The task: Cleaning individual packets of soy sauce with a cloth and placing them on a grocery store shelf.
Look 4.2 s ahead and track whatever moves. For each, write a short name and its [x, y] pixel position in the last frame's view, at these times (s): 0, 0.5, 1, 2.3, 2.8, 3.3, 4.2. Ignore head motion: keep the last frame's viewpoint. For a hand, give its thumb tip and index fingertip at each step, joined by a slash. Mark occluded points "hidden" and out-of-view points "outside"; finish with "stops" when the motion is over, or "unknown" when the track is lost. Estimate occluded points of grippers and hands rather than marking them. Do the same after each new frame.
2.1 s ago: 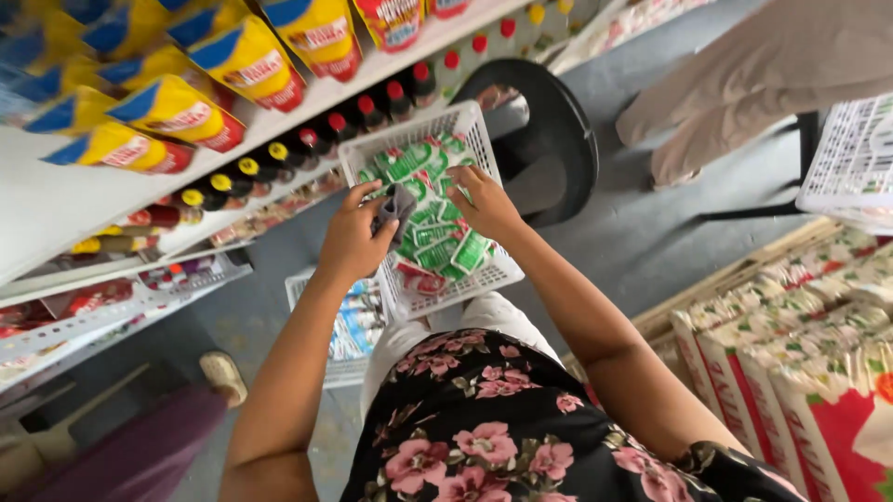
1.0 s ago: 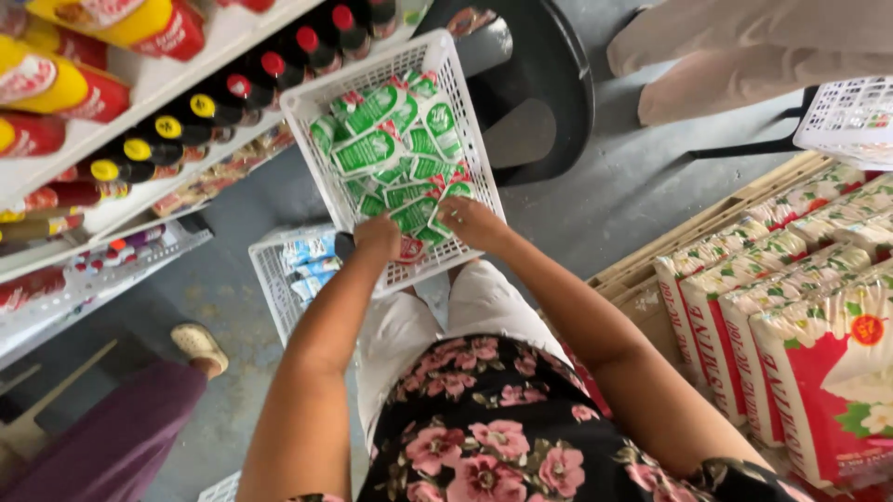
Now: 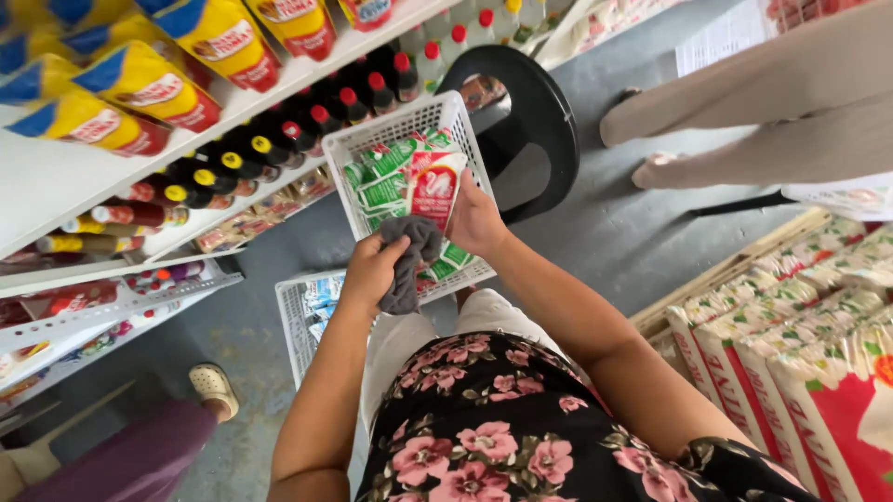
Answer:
grey cloth: [409, 254] [372, 148] [332, 235] [284, 63] hidden hidden hidden
red soy sauce pouch: [435, 188] [447, 183] [466, 175] outside hidden hidden hidden
left hand: [403, 239]/[406, 232] [408, 200]/[388, 155] [344, 245]/[339, 214] [300, 169]/[271, 30] unknown
right hand: [465, 171]/[420, 171] [425, 162]/[388, 149] [471, 106]/[421, 106] outside outside outside outside

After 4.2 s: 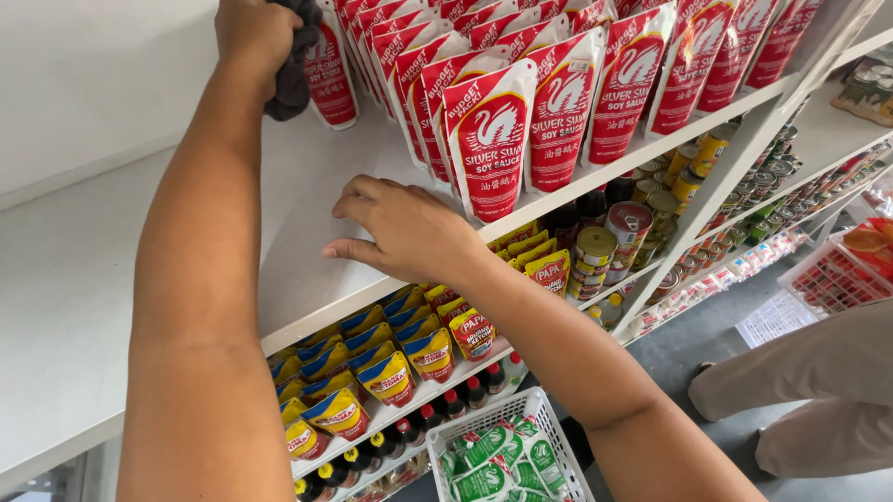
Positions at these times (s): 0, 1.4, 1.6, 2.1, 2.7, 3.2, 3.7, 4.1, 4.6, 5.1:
grey cloth: [292, 67] [477, 444] [466, 432] [505, 499] [502, 501] [529, 438] [481, 378] [468, 420] [466, 470] [490, 380]
red soy sauce pouch: hidden outside outside hidden hidden [491, 397] [530, 389] [490, 383] [500, 429] hidden
left hand: [297, 20]/[280, 10] [466, 475]/[468, 439] [465, 454]/[461, 427] outside/[499, 500] [504, 494]/[501, 493] [525, 435]/[523, 404] [515, 417]/[500, 377] [495, 443]/[462, 404] [463, 442]/[470, 426] [512, 418]/[501, 376]
right hand: [328, 255]/[343, 218] [481, 407]/[476, 371] [496, 433]/[493, 403] [515, 441]/[515, 425] [525, 448]/[527, 436] [548, 368]/[483, 374] [560, 362]/[487, 360] [551, 348]/[477, 366] [507, 367]/[464, 374] [525, 349]/[483, 351]

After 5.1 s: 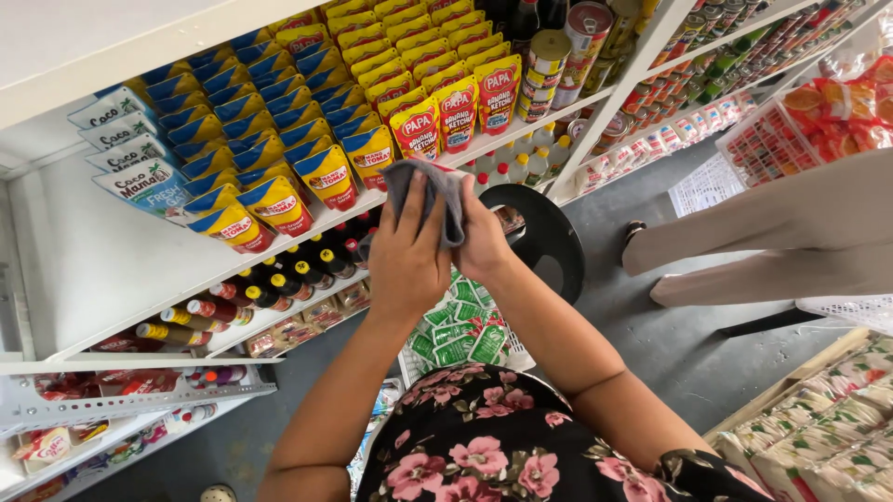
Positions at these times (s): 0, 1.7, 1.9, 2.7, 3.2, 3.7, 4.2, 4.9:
grey cloth: [426, 195] hidden outside outside outside outside [428, 209] [449, 327]
right hand: [471, 177]/[426, 177] outside outside outside outside outside [458, 230]/[466, 200] [496, 272]/[499, 262]

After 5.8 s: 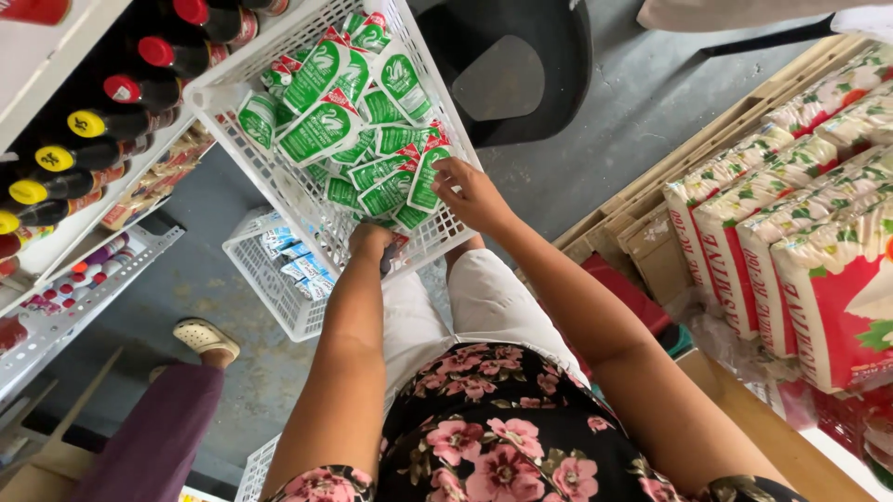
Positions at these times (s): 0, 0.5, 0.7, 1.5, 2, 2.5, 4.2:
grey cloth: [386, 248] [367, 250] [316, 256] [265, 286] [207, 447] [320, 403] hidden
red soy sauce pouch: [399, 243] [403, 231] [369, 209] [240, 214] [364, 312] [361, 293] hidden
left hand: [391, 235]/[379, 236] [386, 229]/[390, 233] [333, 219]/[343, 220] [333, 301]/[278, 271] [257, 443]/[212, 443] [368, 412]/[338, 410] unknown
right hand: [434, 184]/[436, 167] [422, 237]/[396, 185] [385, 215]/[368, 199] [375, 180]/[254, 177] [371, 202]/[279, 304] [292, 276]/[201, 270] unknown

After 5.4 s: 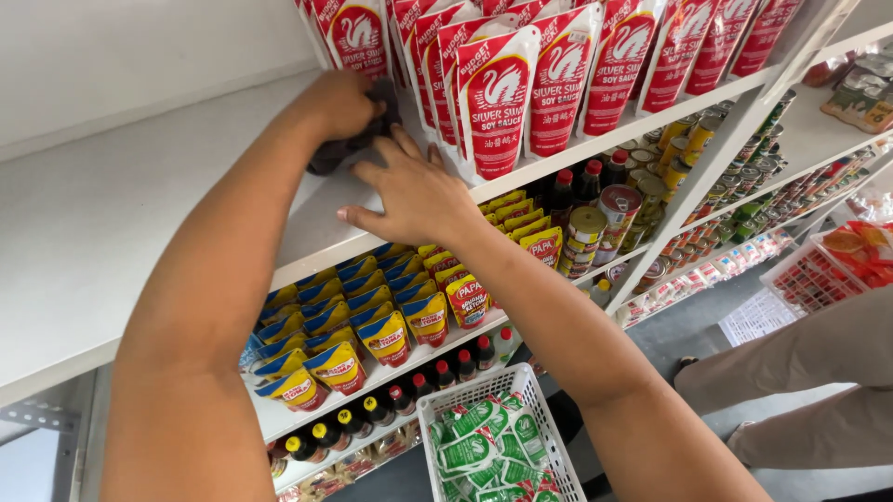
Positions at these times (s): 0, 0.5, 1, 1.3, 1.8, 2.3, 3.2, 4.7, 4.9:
grey cloth: [356, 132] [364, 133] [423, 249] [463, 328] [479, 390] [475, 389] [475, 330] [486, 377] [477, 367]
green and white pouch: [465, 453] [465, 453] [465, 453] [465, 453] [465, 453] [488, 324] [539, 315] [565, 359] [550, 347]
left hand: [381, 103]/[371, 95] [387, 112]/[372, 113] unknown
right hand: [344, 220]/[355, 174] [345, 216]/[360, 174] [386, 221]/[391, 189] [470, 345]/[467, 314] [525, 393]/[525, 376] [522, 402]/[521, 390] [510, 347]/[480, 351] [565, 279]/[527, 297] [555, 267]/[533, 283]

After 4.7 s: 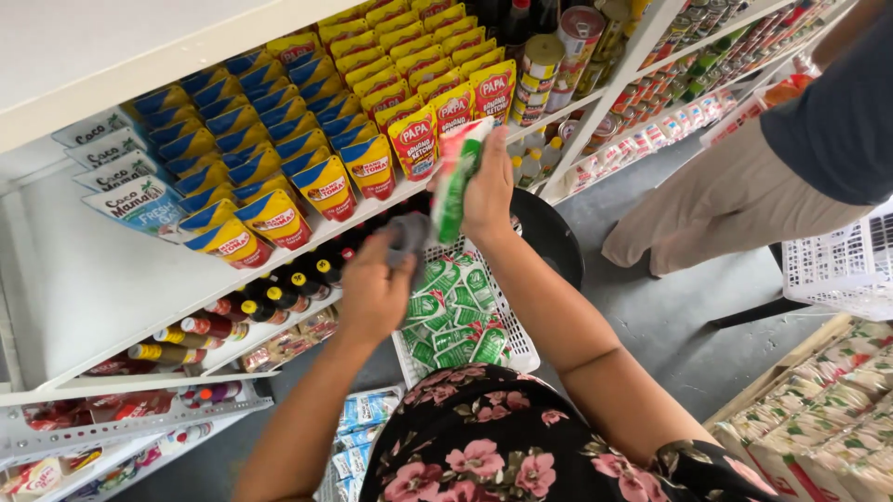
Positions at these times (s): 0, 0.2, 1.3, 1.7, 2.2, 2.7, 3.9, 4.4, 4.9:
grey cloth: [407, 243] [371, 214] outside outside outside outside [421, 274] [433, 276] [431, 267]
green and white pouch: [458, 181] [435, 154] outside outside outside outside hidden hidden hidden
green and white pouch: hidden hidden hidden hidden hidden hidden [397, 273] [406, 264] [440, 233]
left hand: [414, 256]/[403, 229] [370, 227]/[382, 186] outside outside outside outside [418, 284]/[415, 282] [427, 281]/[424, 276] [431, 252]/[430, 248]
right hand: [503, 131]/[459, 154] [487, 109]/[464, 135] outside outside outside outside [468, 286]/[469, 279] [463, 280]/[464, 273] [448, 242]/[441, 243]

